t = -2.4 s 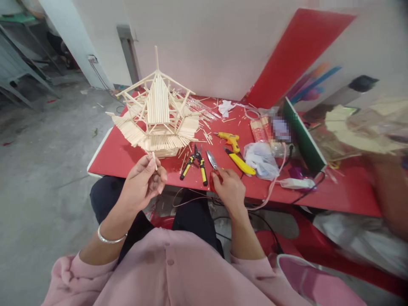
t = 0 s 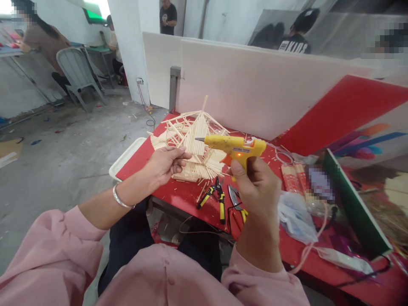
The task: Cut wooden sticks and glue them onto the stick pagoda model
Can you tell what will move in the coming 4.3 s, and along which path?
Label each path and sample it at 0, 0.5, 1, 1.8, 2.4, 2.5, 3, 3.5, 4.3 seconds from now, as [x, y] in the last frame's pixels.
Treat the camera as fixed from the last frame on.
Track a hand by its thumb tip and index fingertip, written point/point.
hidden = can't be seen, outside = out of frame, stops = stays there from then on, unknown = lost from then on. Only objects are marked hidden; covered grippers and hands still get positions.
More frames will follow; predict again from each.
yellow hot glue gun: [238, 148] [229, 134] [220, 132] [217, 131] [217, 131] [219, 131] [217, 135] stops
right hand: [233, 162]/[234, 166] [215, 147]/[232, 140] [220, 145]/[229, 132] [222, 144]/[231, 129] [225, 145]/[232, 129] [225, 145]/[232, 130] [226, 148]/[231, 134] [227, 150]/[229, 135] [230, 152]/[233, 134]

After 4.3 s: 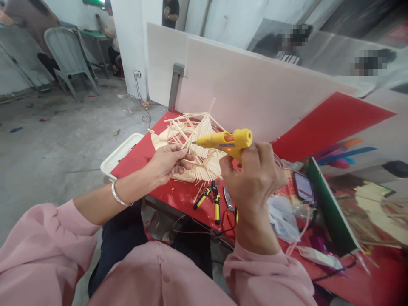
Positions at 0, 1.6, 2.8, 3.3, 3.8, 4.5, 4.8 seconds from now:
yellow hot glue gun: [228, 142] [230, 145] [326, 182] [279, 184] [254, 185] stops
short wooden stick: [187, 147] [189, 149] [153, 171] [201, 204] [196, 202] [176, 182] [177, 185]
left hand: [187, 151]/[188, 153] [188, 153]/[190, 154] [155, 169]/[157, 168] [203, 207]/[202, 206] [196, 202]/[196, 203] [175, 185]/[173, 182] [178, 185]/[173, 188]
right hand: [234, 157]/[238, 139] [233, 157]/[240, 143] [296, 190]/[299, 193] unknown

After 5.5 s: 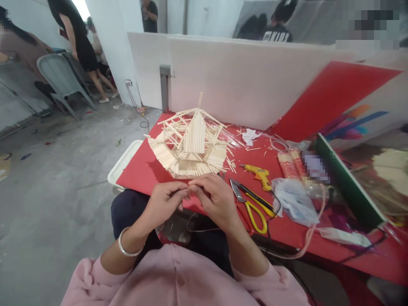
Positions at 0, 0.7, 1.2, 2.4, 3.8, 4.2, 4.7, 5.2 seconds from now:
short wooden stick: [188, 189] [179, 152] [173, 164] [211, 173] [180, 150] [180, 150] [199, 182] [214, 196]
left hand: [189, 188]/[191, 194] [182, 155]/[176, 148] [177, 165]/[172, 159] [209, 173]/[208, 171] [182, 153]/[176, 146] [183, 153]/[177, 147] [203, 188]/[198, 183] [217, 194]/[210, 195]
right hand: [191, 185]/[188, 186] [191, 178]/[187, 173] [192, 180]/[187, 175] [216, 182]/[211, 172] [195, 178]/[191, 171] [195, 179]/[191, 171] [227, 193]/[224, 186] [241, 210]/[244, 202]

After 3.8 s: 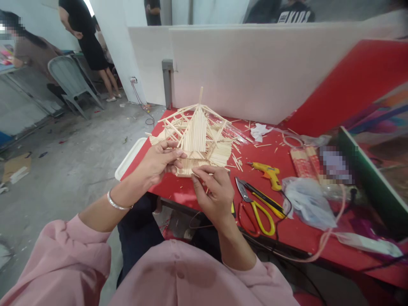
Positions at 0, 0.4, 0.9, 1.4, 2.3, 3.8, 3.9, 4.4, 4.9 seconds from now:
black and yellow cutting pliers: [232, 207] [232, 207] [232, 207] [232, 207] [223, 183] [234, 194] [227, 191] [220, 188] [220, 188]
short wooden stick: [181, 149] [181, 148] [200, 182] [217, 195] [208, 190] [199, 187] [200, 187] hidden hidden
left hand: [183, 152]/[177, 145] [183, 152]/[178, 145] [203, 188]/[199, 182] [220, 193]/[213, 194] [209, 190]/[206, 189] [202, 187]/[204, 186] [202, 188]/[204, 186] [201, 188]/[201, 195] [208, 189]/[209, 191]
right hand: [196, 178]/[191, 171] [196, 179]/[191, 171] [232, 193]/[228, 185] [247, 210]/[250, 202] [217, 200]/[231, 181] [228, 210]/[240, 187] [225, 208]/[236, 186] [236, 202]/[229, 191] [256, 161]/[254, 162]

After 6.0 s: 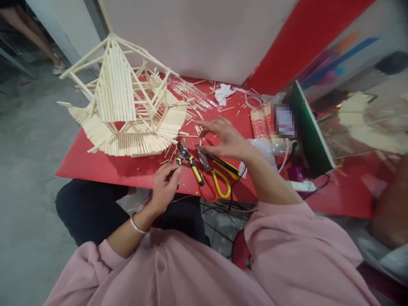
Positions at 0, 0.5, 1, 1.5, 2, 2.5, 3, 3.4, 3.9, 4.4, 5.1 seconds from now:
short wooden stick: [179, 167] [173, 176] [101, 133] [106, 121] [108, 118] [109, 118] [110, 118] [109, 119] [137, 185] [186, 182] [179, 177]
left hand: [180, 167]/[181, 169] [176, 176]/[177, 175] [103, 131]/[99, 137] [114, 119]/[103, 128] [118, 119]/[106, 126] [116, 121]/[107, 127] [116, 123]/[109, 128] [118, 124]/[108, 128] [137, 192]/[130, 199] [185, 186]/[187, 191] [183, 178]/[181, 176]
right hand: [202, 145]/[194, 123] [194, 175]/[181, 155] [150, 169]/[112, 164] [146, 154]/[112, 144] [149, 153]/[126, 144] [154, 153]/[133, 143] [156, 154]/[137, 143] [156, 155]/[138, 146] [179, 172]/[172, 161] [190, 183]/[187, 176] [212, 177]/[212, 169]

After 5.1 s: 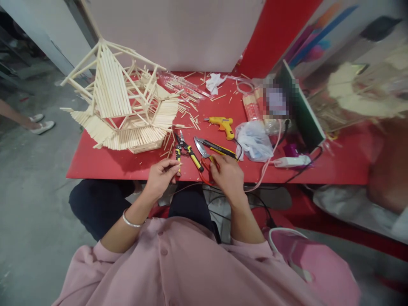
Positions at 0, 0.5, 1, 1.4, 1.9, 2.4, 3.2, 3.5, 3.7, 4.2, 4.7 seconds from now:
scissors with red and yellow handles: [209, 158] [209, 158] [208, 157] [209, 157] [198, 174] [191, 180] [194, 188] [194, 187] [192, 188] [196, 177] [182, 182]
short wooden stick: [179, 166] [176, 161] [170, 161] [171, 161] [173, 160] [169, 168] [176, 174] [174, 175] [173, 176] [167, 166] [165, 172]
left hand: [183, 166]/[181, 165] [179, 163]/[177, 162] [173, 163]/[170, 163] [175, 163]/[174, 161] [175, 162]/[175, 163] [173, 169]/[177, 172] [180, 175]/[179, 179] [179, 176]/[179, 177] [177, 177]/[177, 183] [168, 164]/[164, 167] [168, 168]/[166, 169]
right hand: [212, 163]/[211, 157] [209, 170]/[209, 156] [213, 166]/[213, 157] [213, 168]/[216, 148] [192, 188]/[195, 166] [186, 193]/[187, 171] [188, 200]/[189, 181] [186, 198]/[189, 179] [185, 200]/[188, 180] [190, 189]/[192, 171] [176, 192]/[183, 174]

